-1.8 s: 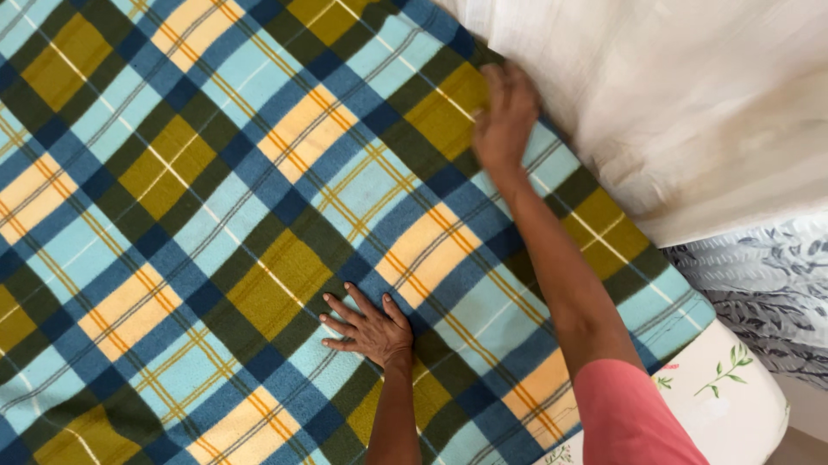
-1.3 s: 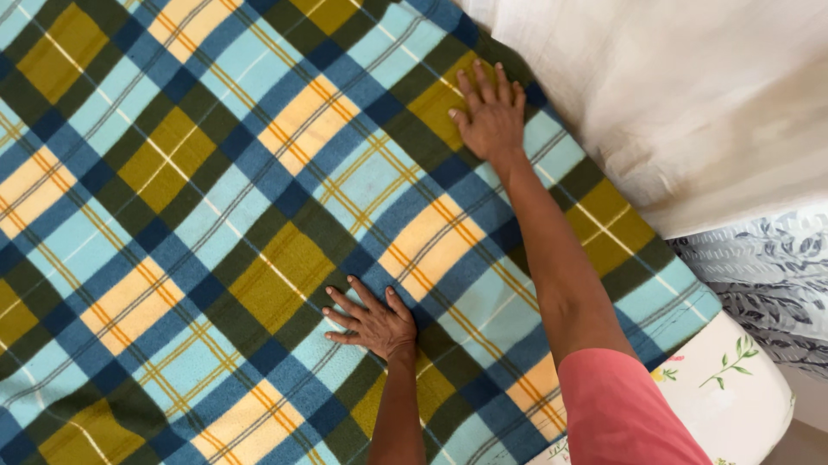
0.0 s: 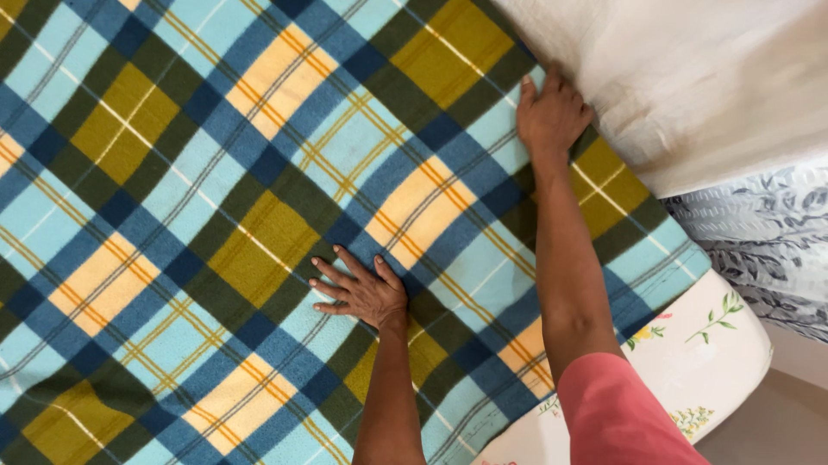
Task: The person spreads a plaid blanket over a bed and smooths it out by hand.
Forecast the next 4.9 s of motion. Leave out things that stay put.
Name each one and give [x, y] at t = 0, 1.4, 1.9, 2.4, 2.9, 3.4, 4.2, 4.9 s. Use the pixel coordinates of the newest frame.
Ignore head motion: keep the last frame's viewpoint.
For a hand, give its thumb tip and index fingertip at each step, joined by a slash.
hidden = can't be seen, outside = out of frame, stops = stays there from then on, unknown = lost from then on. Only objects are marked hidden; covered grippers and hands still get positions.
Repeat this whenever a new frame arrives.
blue and green plaid blanket: [278, 220] [329, 325] stops
left hand: [374, 255]/[335, 247] [442, 392]/[412, 359] [420, 445]/[384, 419] outside/[375, 451] [372, 440]/[334, 423] [343, 440]/[311, 419] [324, 413]/[291, 392] [265, 303]/[224, 285]
right hand: [523, 85]/[554, 62] [485, 345]/[489, 307] [575, 310]/[583, 272] [490, 355]/[490, 321] [369, 431]/[345, 405] [415, 294]/[419, 265] [351, 245]/[347, 208] [340, 172]/[331, 136]

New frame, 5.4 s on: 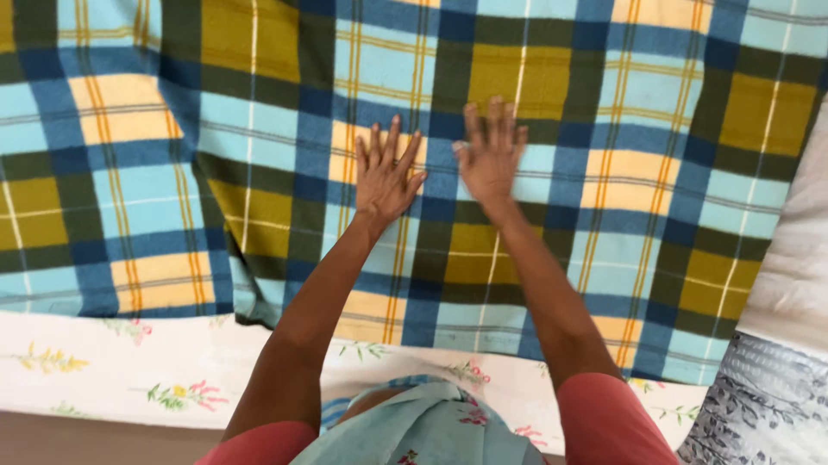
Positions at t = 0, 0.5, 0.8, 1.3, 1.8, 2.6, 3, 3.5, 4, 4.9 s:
blue and green plaid blanket: [395, 168] [395, 168] [395, 168] [395, 168] [395, 168] [395, 168] [295, 124] [292, 122] [297, 140] [298, 129]
left hand: [428, 172]/[420, 130] [343, 242]/[326, 207] [359, 313]/[349, 277] [331, 359]/[329, 328] [248, 319]/[227, 289] [220, 285]/[225, 261] [172, 273]/[184, 259] [118, 288]/[136, 278] [109, 309]/[124, 301] [216, 331]/[232, 306]
right hand: [458, 142]/[474, 106] [391, 271]/[380, 241] [422, 297]/[420, 265] [387, 363]/[376, 332] [364, 345]/[365, 309] [367, 326]/[375, 296] [328, 328]/[338, 301] [332, 322]/[332, 306] [333, 335]/[331, 323] [261, 347]/[259, 319]

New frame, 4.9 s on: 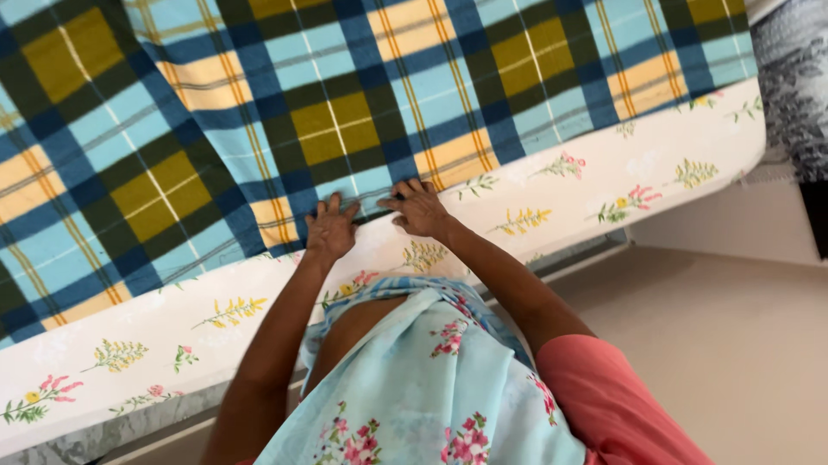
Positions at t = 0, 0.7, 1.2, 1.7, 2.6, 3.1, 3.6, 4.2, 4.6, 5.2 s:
blue and green plaid blanket: [317, 114] [338, 125] stops
left hand: [354, 230]/[356, 205] [378, 189]/[358, 162] [400, 190]/[377, 162] [457, 212]/[444, 171] [457, 211]/[444, 170] [491, 149]/[485, 119] [514, 134]/[498, 110] [619, 119]/[609, 87] [621, 118]/[610, 89] [585, 113]/[562, 91]
right hand: [395, 224]/[382, 204] [390, 177]/[396, 143] [496, 148]/[515, 119] [499, 148]/[507, 113] [565, 120]/[584, 91] [506, 121]/[518, 87] [613, 93]/[622, 63] [648, 75]/[660, 45] [698, 58]/[721, 32] [590, 93]/[581, 71]

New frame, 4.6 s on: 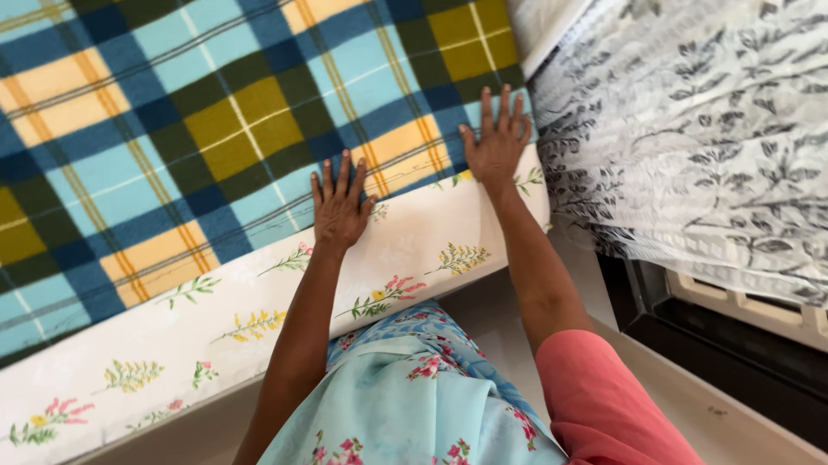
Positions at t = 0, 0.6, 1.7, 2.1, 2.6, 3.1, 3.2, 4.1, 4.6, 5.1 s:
blue and green plaid blanket: [239, 129] [239, 129] [239, 129] [239, 129] [239, 129] [239, 129] [239, 129] [239, 129] outside outside
left hand: [376, 196]/[361, 161] [331, 191]/[299, 165] [86, 309]/[39, 310] [55, 322]/[7, 322] [64, 351]/[24, 337] [141, 291]/[108, 270] [124, 309]/[87, 289] outside outside outside
right hand: [465, 122]/[492, 90] [327, 171]/[312, 143] [291, 190]/[284, 158] [229, 204]/[206, 178] [163, 269]/[138, 240] [165, 292]/[138, 268] [158, 296]/[129, 272] [71, 330]/[48, 296] [65, 327]/[48, 305] [61, 339]/[47, 317]

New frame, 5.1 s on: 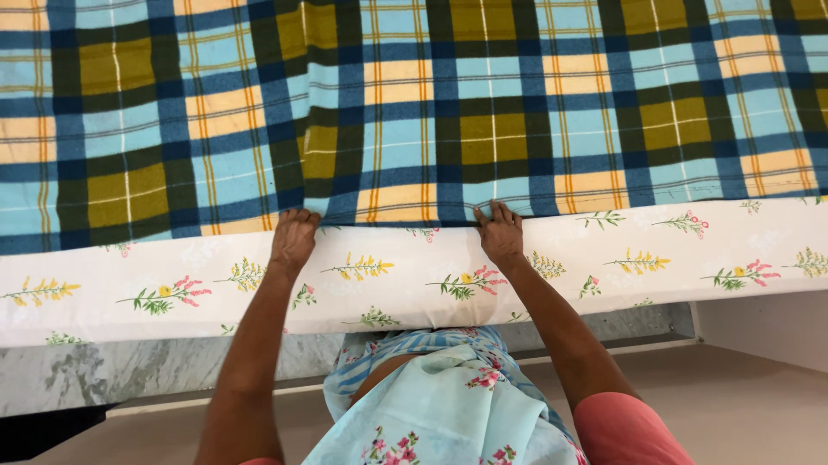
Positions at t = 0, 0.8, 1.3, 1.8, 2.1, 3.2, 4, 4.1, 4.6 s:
blue and green plaid blanket: [408, 114] [442, 129] [453, 141] [453, 141] [453, 141] [453, 141] [289, 157] [282, 158] [269, 133]
left hand: [303, 229]/[314, 219] [302, 237]/[303, 236] [386, 202]/[390, 187] [421, 221]/[415, 193] [393, 238]/[387, 213] [295, 249]/[283, 223] [229, 226]/[239, 212] [209, 230]/[219, 217] [178, 230]/[184, 227]
right hand: [479, 228]/[476, 209] [472, 248]/[469, 227] [473, 190]/[474, 164] [442, 218]/[440, 192] [422, 260]/[408, 238] [380, 199]/[373, 172] [344, 229]/[345, 201] [342, 231]/[345, 203] [339, 249]/[334, 218]

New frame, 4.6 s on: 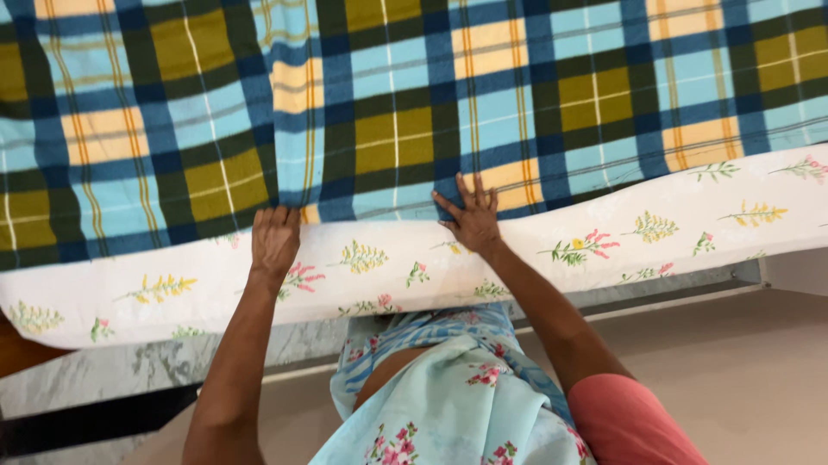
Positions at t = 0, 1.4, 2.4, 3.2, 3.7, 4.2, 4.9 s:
blue and green plaid blanket: [388, 110] [417, 139] [417, 139] [417, 139] [326, 114] [321, 99] [308, 76]
left hand: [291, 219]/[296, 216] [426, 183]/[415, 155] [458, 213]/[452, 184] [320, 186]/[307, 154] [250, 166]/[232, 148] [221, 180]/[207, 162] [238, 151]/[231, 129]
right hand: [441, 224]/[434, 193] [447, 175]/[442, 144] [470, 209]/[461, 181] [363, 123]/[368, 92] [312, 195]/[303, 168] [307, 196]/[296, 170] [327, 142]/[324, 109]

